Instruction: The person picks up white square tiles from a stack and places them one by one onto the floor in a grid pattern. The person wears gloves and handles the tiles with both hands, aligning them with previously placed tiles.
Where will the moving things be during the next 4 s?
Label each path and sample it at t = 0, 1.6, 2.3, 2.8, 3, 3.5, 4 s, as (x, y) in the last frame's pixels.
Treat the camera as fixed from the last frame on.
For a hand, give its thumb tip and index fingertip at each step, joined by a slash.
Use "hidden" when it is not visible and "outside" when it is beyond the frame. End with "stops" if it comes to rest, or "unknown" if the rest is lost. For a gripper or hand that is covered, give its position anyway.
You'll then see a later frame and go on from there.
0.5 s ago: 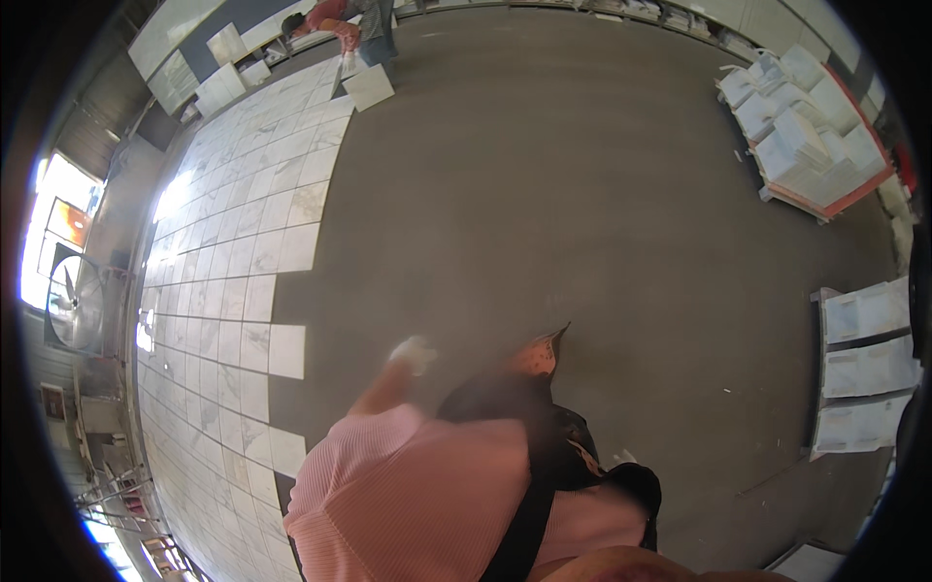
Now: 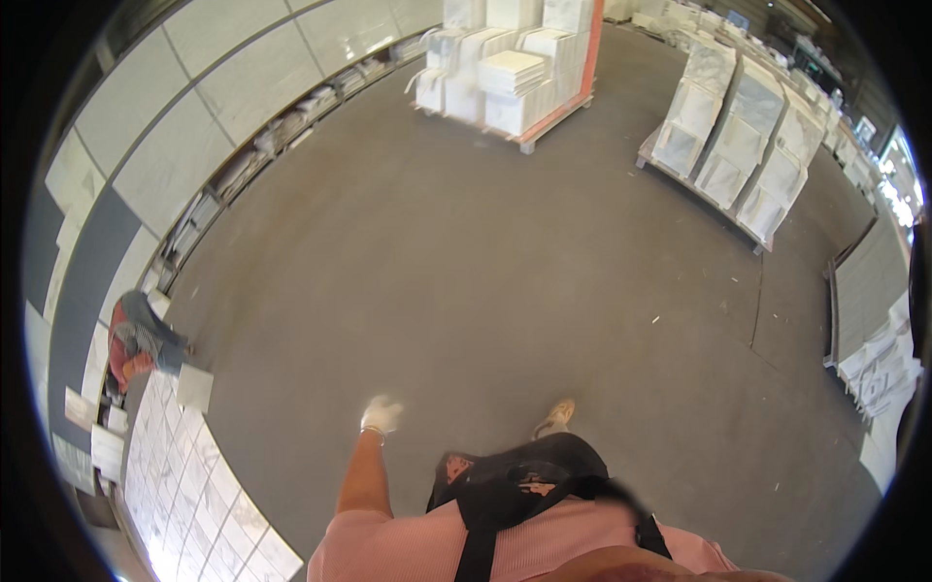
left hand: (397, 411)/(385, 400) outside outside outside outside (518, 21)/(509, 18) (508, 49)/(501, 51)
right hand: (614, 508)/(614, 501) outside outside outside outside outside (593, 15)/(594, 11)

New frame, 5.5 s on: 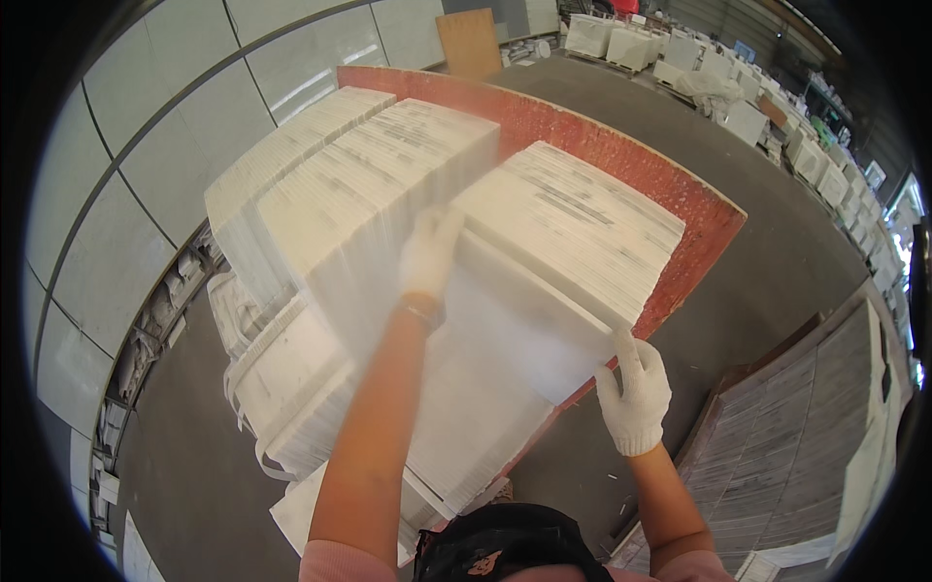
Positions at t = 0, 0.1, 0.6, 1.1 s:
white square marble tile: (524, 310) (520, 316) (446, 407) (448, 441)
left hand: (458, 220)/(444, 218) (443, 225)/(436, 221) (415, 309)/(416, 307) (329, 433)/(343, 422)
right hand: (614, 369)/(620, 327) (599, 382)/(620, 336) (533, 419)/(532, 397) (530, 447)/(511, 442)

